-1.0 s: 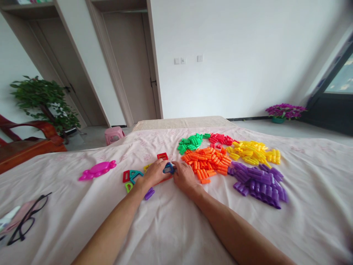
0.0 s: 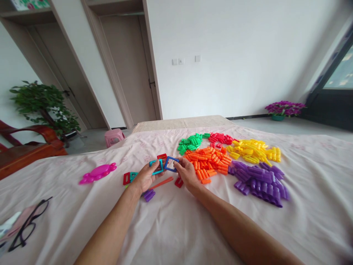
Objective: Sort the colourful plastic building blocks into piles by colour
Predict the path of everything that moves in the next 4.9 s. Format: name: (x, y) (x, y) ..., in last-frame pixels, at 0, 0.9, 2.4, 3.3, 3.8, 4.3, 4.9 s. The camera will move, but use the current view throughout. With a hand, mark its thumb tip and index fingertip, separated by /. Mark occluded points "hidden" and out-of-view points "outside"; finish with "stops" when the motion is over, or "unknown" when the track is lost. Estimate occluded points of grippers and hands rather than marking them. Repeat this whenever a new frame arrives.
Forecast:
blue square tile stack: (172, 164) (166, 169) (167, 168) (167, 169) (169, 172) (168, 169) (169, 168)
blue and teal square tile: (134, 177) (134, 177) hidden (149, 167) (159, 169) (157, 165) (169, 162)
yellow square tile: (146, 170) (146, 170) (146, 170) (155, 176) hidden hidden hidden
red rectangular tile: (127, 178) (127, 178) hidden hidden (162, 182) (158, 186) (158, 186)
teal triangle tile: hidden hidden hidden (157, 169) (157, 174) (157, 180) (157, 180)
left hand: (160, 162)/(165, 162) (169, 173)/(165, 160) (140, 180)/(138, 182) (146, 165)/(148, 164) (155, 167)/(158, 167) unknown
right hand: (173, 162)/(172, 162) (168, 165)/(166, 173) (177, 170)/(171, 165) (174, 172)/(169, 164) (164, 179)/(161, 165) (164, 174)/(164, 159) (172, 169)/(173, 159)

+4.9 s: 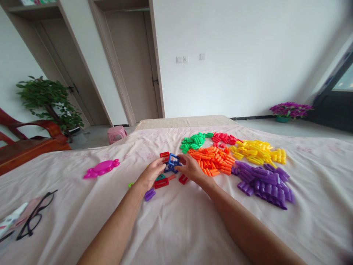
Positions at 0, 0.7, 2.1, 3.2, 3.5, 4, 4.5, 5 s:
right hand: (175, 168)/(176, 157) (178, 171)/(175, 162) (175, 174)/(173, 162) (175, 176)/(173, 164) (176, 174)/(174, 162) (171, 172)/(170, 159) (166, 173)/(169, 158) (166, 179)/(167, 160)

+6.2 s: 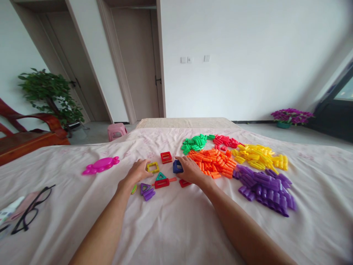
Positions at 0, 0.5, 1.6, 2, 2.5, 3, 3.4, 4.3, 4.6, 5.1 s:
yellow square tile: (153, 168) (148, 158) (149, 165) stops
red rectangular tile: (162, 183) (162, 183) (162, 183) (162, 184) (166, 184) (165, 185) (166, 189) (162, 194) (163, 189) (161, 187)
red rectangular tile: (185, 183) (185, 183) (185, 183) (183, 185) (170, 181) (168, 183) (169, 180) (161, 187) (165, 181) (160, 179)
left hand: (152, 175)/(151, 163) (144, 159)/(149, 162) (141, 176)/(142, 173) (156, 189)/(155, 185) (162, 187)/(162, 183) (160, 181)/(162, 184) (157, 183)/(163, 182) (163, 190)/(162, 188) (161, 191)/(160, 186) (158, 188)/(157, 188)
right hand: (179, 174)/(176, 158) (176, 177)/(174, 159) (188, 175)/(183, 174) (188, 184)/(186, 182) (172, 183)/(171, 180) (173, 187)/(170, 181) (173, 185)/(176, 185) (167, 190)/(167, 189) (168, 184)/(170, 187) (165, 181)/(166, 185)

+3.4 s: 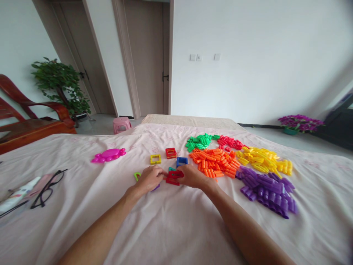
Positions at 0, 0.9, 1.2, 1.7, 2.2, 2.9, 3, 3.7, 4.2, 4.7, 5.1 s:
red square tile stack: (171, 153) (171, 153) (171, 153) (171, 153) (171, 153) (171, 153) (171, 153) (171, 153) (169, 152) (179, 150) (179, 151)
red rectangular tile: (172, 181) (169, 185) (170, 181) (168, 179) (168, 177) (173, 168) (179, 153) (177, 144) stops
red rectangular tile: (176, 174) (168, 179) (172, 173) (169, 171) (170, 175) hidden hidden hidden hidden hidden hidden
left hand: (162, 176)/(167, 176) (168, 183)/(167, 181) (166, 183)/(165, 179) (164, 181)/(162, 181) (163, 180)/(168, 175) (164, 170)/(164, 163) (151, 158)/(151, 155) (138, 161)/(140, 161) stops
right hand: (177, 179)/(180, 179) (172, 183)/(171, 182) (174, 177)/(175, 181) (171, 174)/(172, 178) (175, 177)/(173, 177) (175, 171)/(174, 169) (180, 158)/(179, 153) (180, 145)/(180, 145) (170, 159)/(165, 149) (178, 154)/(176, 148) (185, 167)/(175, 156)

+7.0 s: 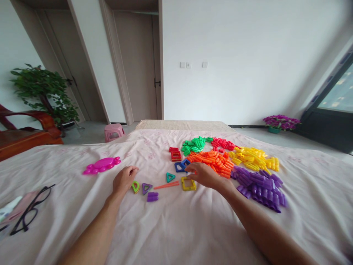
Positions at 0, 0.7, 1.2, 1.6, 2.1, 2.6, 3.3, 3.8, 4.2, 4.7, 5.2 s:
teal triangle tile: (170, 177) (170, 177) (170, 177) (170, 177) (167, 177) (162, 171) (164, 164) stops
purple triangle tile: (146, 188) (146, 188) (146, 188) (146, 188) (146, 188) (146, 188) (146, 188) (151, 176) (154, 176) (156, 175) (158, 175)
green and red semicircle tile: (135, 187) (135, 187) (135, 187) (135, 187) (135, 187) (135, 187) (135, 186) (137, 181) (145, 176) (150, 171) (151, 164)
left hand: (135, 170)/(137, 170) (134, 171)/(137, 170) (134, 171)/(137, 170) (135, 171)/(138, 170) (135, 171)/(138, 170) (135, 170)/(138, 170) (131, 190)/(139, 180) (136, 185)/(137, 180) (146, 178)/(144, 176) (149, 172)/(147, 169) (148, 166)/(149, 162)
right hand: (189, 176)/(185, 171) (183, 168)/(179, 166) (182, 169)/(180, 160) (181, 168)/(176, 161) (171, 177)/(168, 177) (168, 170)/(164, 170) (153, 181)/(152, 178) (155, 180)/(152, 177) (153, 178)/(151, 175) (154, 172)/(152, 171) (153, 170)/(152, 168)

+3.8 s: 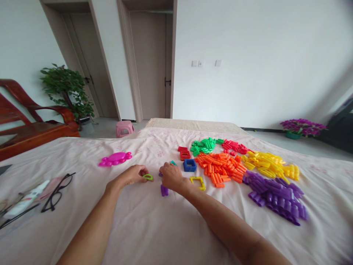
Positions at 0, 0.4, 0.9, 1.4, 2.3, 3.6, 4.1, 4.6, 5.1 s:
purple triangle tile: (161, 174) (164, 174) (166, 173) stops
green and red semicircle tile: (148, 177) (156, 173) (160, 168) (162, 162) (161, 170) hidden (172, 157) stops
purple building block: (164, 191) (164, 191) (164, 191) (164, 191) (164, 191) (167, 189) (167, 187) (182, 179) (266, 180)
left hand: (147, 181)/(148, 176) (157, 175)/(154, 173) (160, 169)/(158, 167) (159, 163)/(160, 159) (165, 166)/(162, 156) unknown
right hand: (165, 178)/(162, 175) (163, 176)/(162, 172) (165, 170)/(163, 169) (164, 168)/(163, 166) (166, 167)/(165, 165) (165, 196)/(162, 187) (168, 188)/(164, 185) (180, 182)/(175, 177) (265, 181)/(262, 177)

